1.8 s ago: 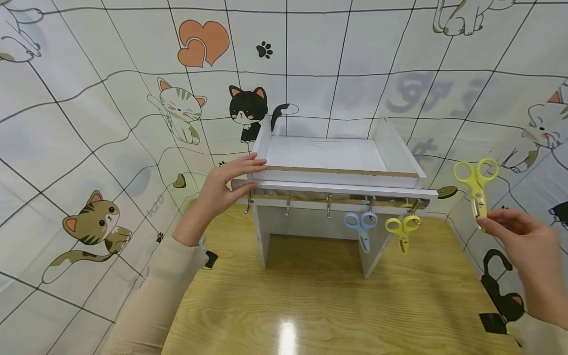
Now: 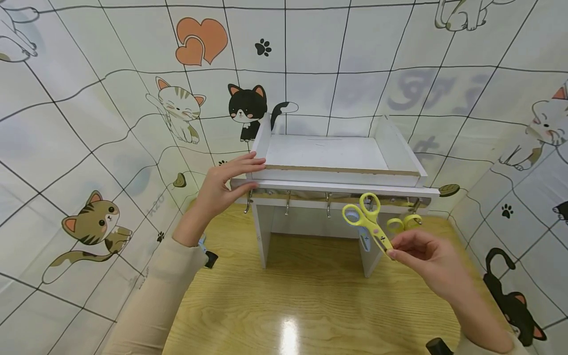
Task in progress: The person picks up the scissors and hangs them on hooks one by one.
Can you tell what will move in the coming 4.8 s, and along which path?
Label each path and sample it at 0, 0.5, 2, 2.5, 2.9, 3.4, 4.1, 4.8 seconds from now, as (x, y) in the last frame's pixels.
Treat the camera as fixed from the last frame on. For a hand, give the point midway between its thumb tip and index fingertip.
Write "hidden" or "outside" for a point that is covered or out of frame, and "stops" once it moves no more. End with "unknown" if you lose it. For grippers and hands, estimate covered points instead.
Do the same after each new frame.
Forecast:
yellow scissors: (370, 223) (344, 232) (329, 225) stops
right hand: (394, 252) (371, 255) (385, 238) (427, 205) (426, 187) (416, 184) stops

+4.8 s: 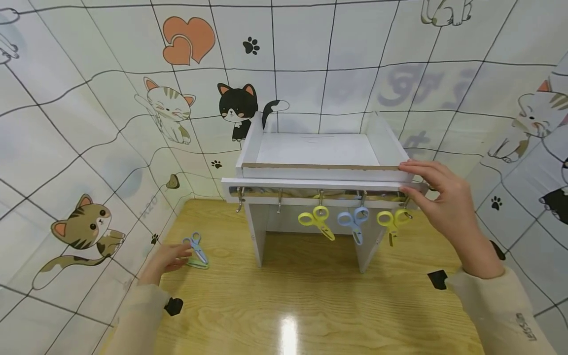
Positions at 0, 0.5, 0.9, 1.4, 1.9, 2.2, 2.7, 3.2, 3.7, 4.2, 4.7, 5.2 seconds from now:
green scissors: (195, 263) (195, 263) (190, 261) (185, 264) (187, 265) (189, 260) (192, 239) (197, 216) (214, 211) (245, 225) (266, 226) (273, 226)
left hand: (191, 245) (190, 264) (191, 269) (186, 273) (189, 271) (192, 264) (196, 243) (201, 222) (221, 219) (252, 235) (269, 237) (277, 236)

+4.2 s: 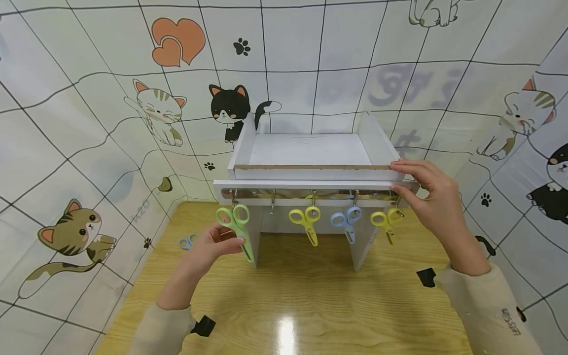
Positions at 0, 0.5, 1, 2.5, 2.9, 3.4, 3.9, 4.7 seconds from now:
green scissors: (238, 227) (259, 227) (266, 227) (270, 223) stops
left hand: (245, 237) (262, 239) (271, 237) (263, 244) (251, 248) (232, 243) (209, 241) (194, 255)

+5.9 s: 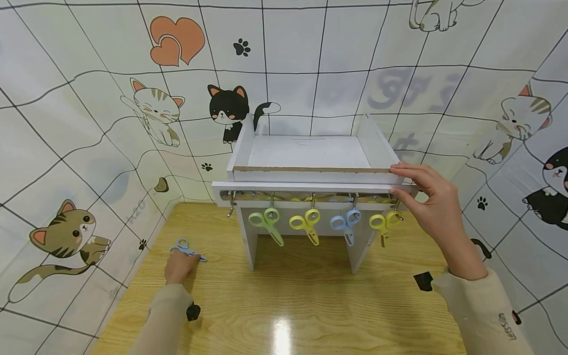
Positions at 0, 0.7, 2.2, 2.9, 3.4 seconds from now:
blue scissors: (187, 251) (186, 251) (198, 236) (190, 209) (210, 221)
left hand: (198, 263) (199, 263) (204, 249) (205, 230) (221, 243)

